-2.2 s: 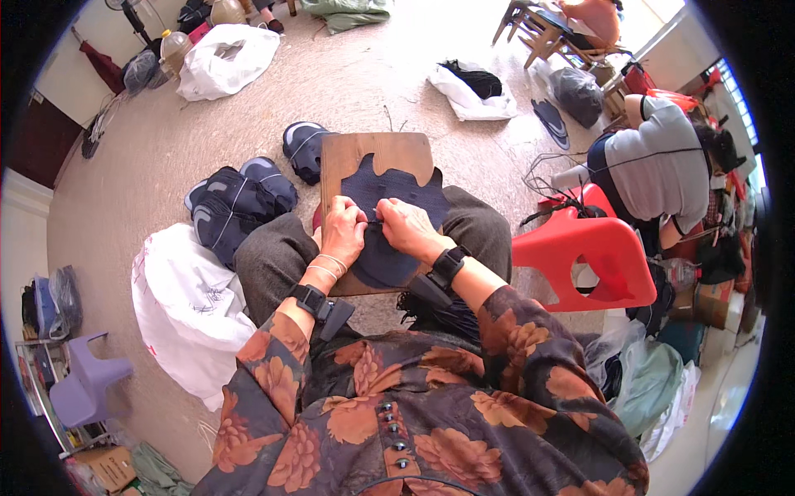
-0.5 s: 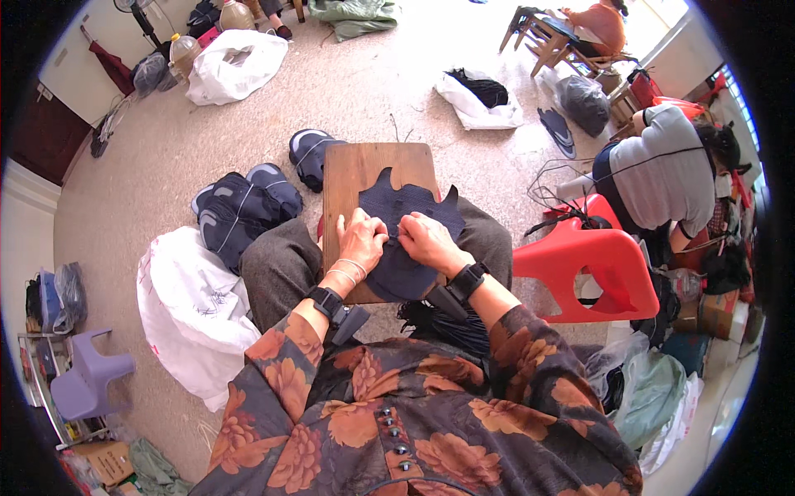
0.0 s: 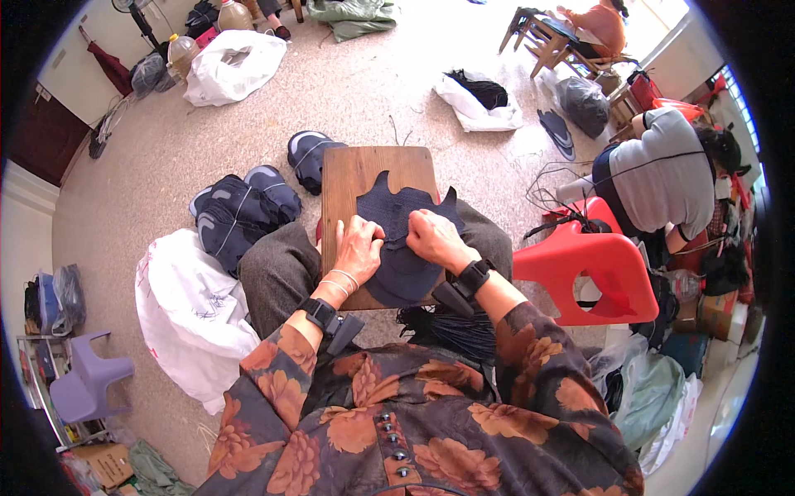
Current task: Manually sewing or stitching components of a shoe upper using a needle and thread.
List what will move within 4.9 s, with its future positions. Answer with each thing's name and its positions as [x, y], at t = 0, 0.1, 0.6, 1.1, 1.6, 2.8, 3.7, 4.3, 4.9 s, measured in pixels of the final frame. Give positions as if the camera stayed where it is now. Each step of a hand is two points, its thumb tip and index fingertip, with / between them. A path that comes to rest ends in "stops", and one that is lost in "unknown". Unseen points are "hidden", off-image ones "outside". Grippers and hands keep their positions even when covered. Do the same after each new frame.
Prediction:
navy fabric shoe upper: [401, 241] [400, 240] [398, 244] [394, 249] [394, 249] [389, 252] stops
dark lace with metal needle tips: [397, 242] [401, 240] [405, 247] [399, 249] [400, 244] [392, 251] [390, 247] [378, 249] [391, 248]
left hand: [380, 242]/[380, 239] [379, 242]/[378, 240] [372, 248]/[372, 245] [377, 264]/[369, 256] [392, 243]/[388, 232] [373, 240]/[374, 238] [361, 255]/[364, 249] [368, 260]/[368, 251] [369, 257]/[365, 250]
right hand: [412, 231]/[415, 229] [428, 225]/[431, 221] [443, 212]/[445, 209] [421, 233]/[415, 224] [410, 221]/[402, 215] [404, 239]/[400, 244] [414, 245]/[418, 241] [385, 254]/[391, 252] [464, 217]/[465, 214]

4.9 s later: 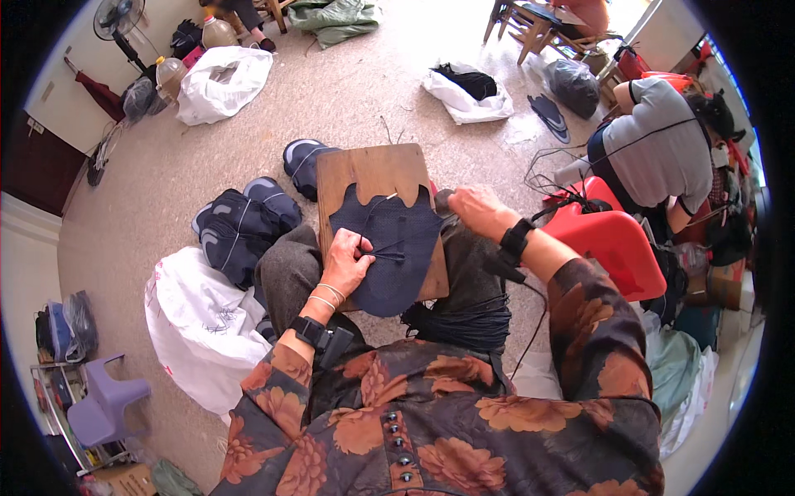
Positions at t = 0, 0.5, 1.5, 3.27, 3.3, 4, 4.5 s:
dark lace with metal needle tips: [391, 247] [405, 224] [386, 222] [386, 250] [386, 250] [375, 249] [378, 251]
left hand: [370, 258]/[366, 250] [371, 258]/[366, 251] [389, 228]/[387, 227] [357, 242]/[360, 242] [356, 242]/[359, 241] [365, 261]/[365, 237] [366, 259]/[364, 239]
right hand: [461, 209]/[462, 207] [484, 164]/[488, 166] [429, 179]/[416, 173] [442, 251]/[440, 245] [441, 250]/[437, 246] [379, 255]/[380, 249] [392, 262]/[391, 262]

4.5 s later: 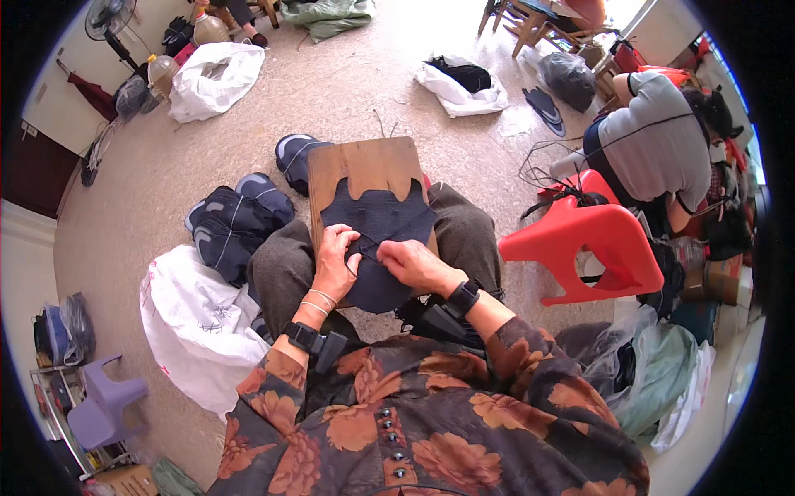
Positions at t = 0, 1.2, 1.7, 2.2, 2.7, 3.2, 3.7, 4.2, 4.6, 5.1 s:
dark lace with metal needle tips: [370, 247] [387, 246] [375, 246] [373, 247] [362, 251] [361, 254] [374, 251] [384, 245] [385, 225] [382, 236]
left hand: [358, 255]/[356, 235] [378, 253]/[374, 246] [353, 237]/[352, 234] [351, 244]/[346, 231] [357, 264]/[349, 249] [357, 265]/[353, 250] [360, 257]/[353, 249] [358, 228]/[363, 237] [391, 232]/[398, 247] [376, 231]/[381, 254]
right hand: [385, 258]/[384, 258] [402, 248]/[397, 244] [402, 250]/[394, 240] [399, 249]/[395, 245] [374, 256]/[376, 252] [372, 264]/[374, 258] [400, 253]/[396, 254] [415, 242]/[408, 231] [393, 220]/[387, 199] [391, 234]/[391, 232]

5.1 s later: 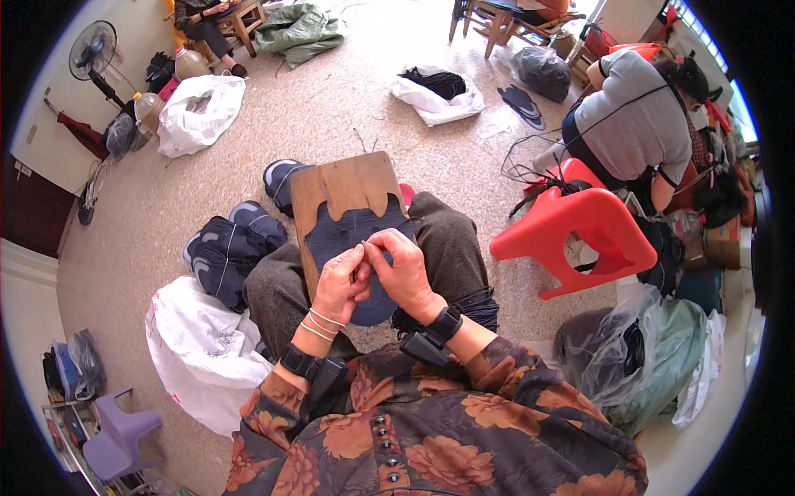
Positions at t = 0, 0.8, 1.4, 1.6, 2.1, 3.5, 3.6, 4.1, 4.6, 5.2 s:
dark lace with metal needle tips: [363, 248] [377, 251] [375, 263] [372, 267] [361, 266] [361, 269] [360, 268] [372, 252] [372, 248] [357, 237]
left hand: [356, 244]/[363, 265] [361, 263]/[367, 253] [362, 268]/[365, 270] [361, 272]/[361, 273] [356, 278]/[356, 274] [360, 290]/[361, 285] [359, 288]/[360, 286] [322, 245]/[324, 242] [320, 242]/[323, 243] [353, 233]/[352, 232]
right hand: [371, 245]/[371, 243] [394, 237]/[389, 244] [394, 258]/[388, 259] [391, 263]/[385, 267] [383, 266]/[371, 268] [367, 284]/[364, 282] [367, 288]/[364, 284] [416, 228]/[419, 214] [408, 194]/[402, 187] [360, 228]/[354, 224]

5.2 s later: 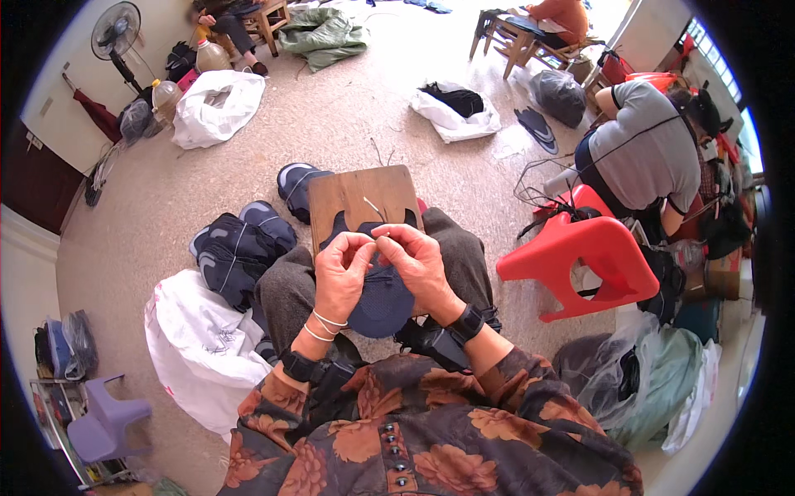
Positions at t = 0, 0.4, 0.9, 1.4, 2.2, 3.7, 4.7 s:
dark lace with metal needle tips: [376, 248] [376, 254] [376, 254] [376, 256] [375, 256] [379, 278] [380, 278]
left hand: [373, 244]/[372, 243] [368, 255]/[370, 256] [369, 254]/[375, 256] [372, 260]/[377, 263] [352, 241]/[352, 243] [317, 236]/[324, 234] [339, 247]/[346, 249]
right hand: [381, 240]/[374, 235] [385, 237]/[377, 238] [380, 241]/[375, 243] [381, 243]/[376, 247] [403, 229]/[394, 231] [449, 242]/[442, 235] [424, 262]/[426, 262]

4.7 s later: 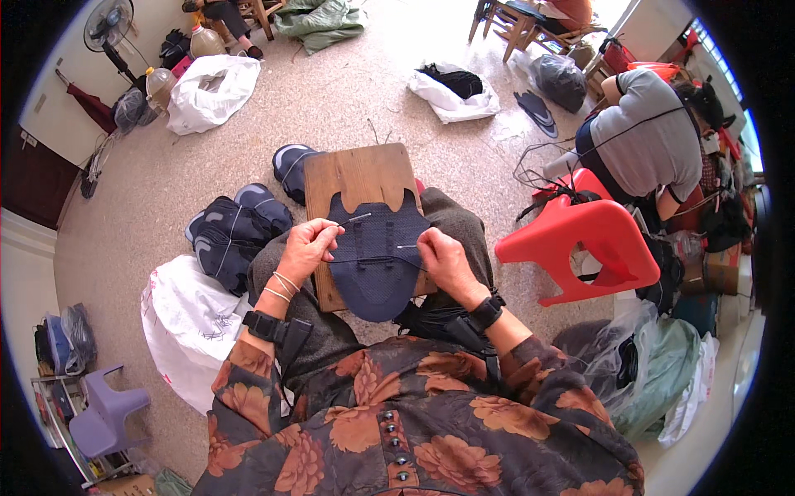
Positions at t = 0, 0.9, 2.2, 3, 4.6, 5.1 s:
dark lace with metal needle tips: [376, 258] [385, 207] [380, 257] [387, 250] stops
left hand: [335, 226]/[341, 229] [381, 196]/[385, 182] [362, 247]/[359, 248] [380, 249]/[377, 244] stops
right hand: [422, 241]/[424, 242] [404, 161]/[397, 157] [410, 245]/[410, 245] [408, 250]/[410, 249] [404, 243]/[401, 240] [406, 243]/[400, 239]

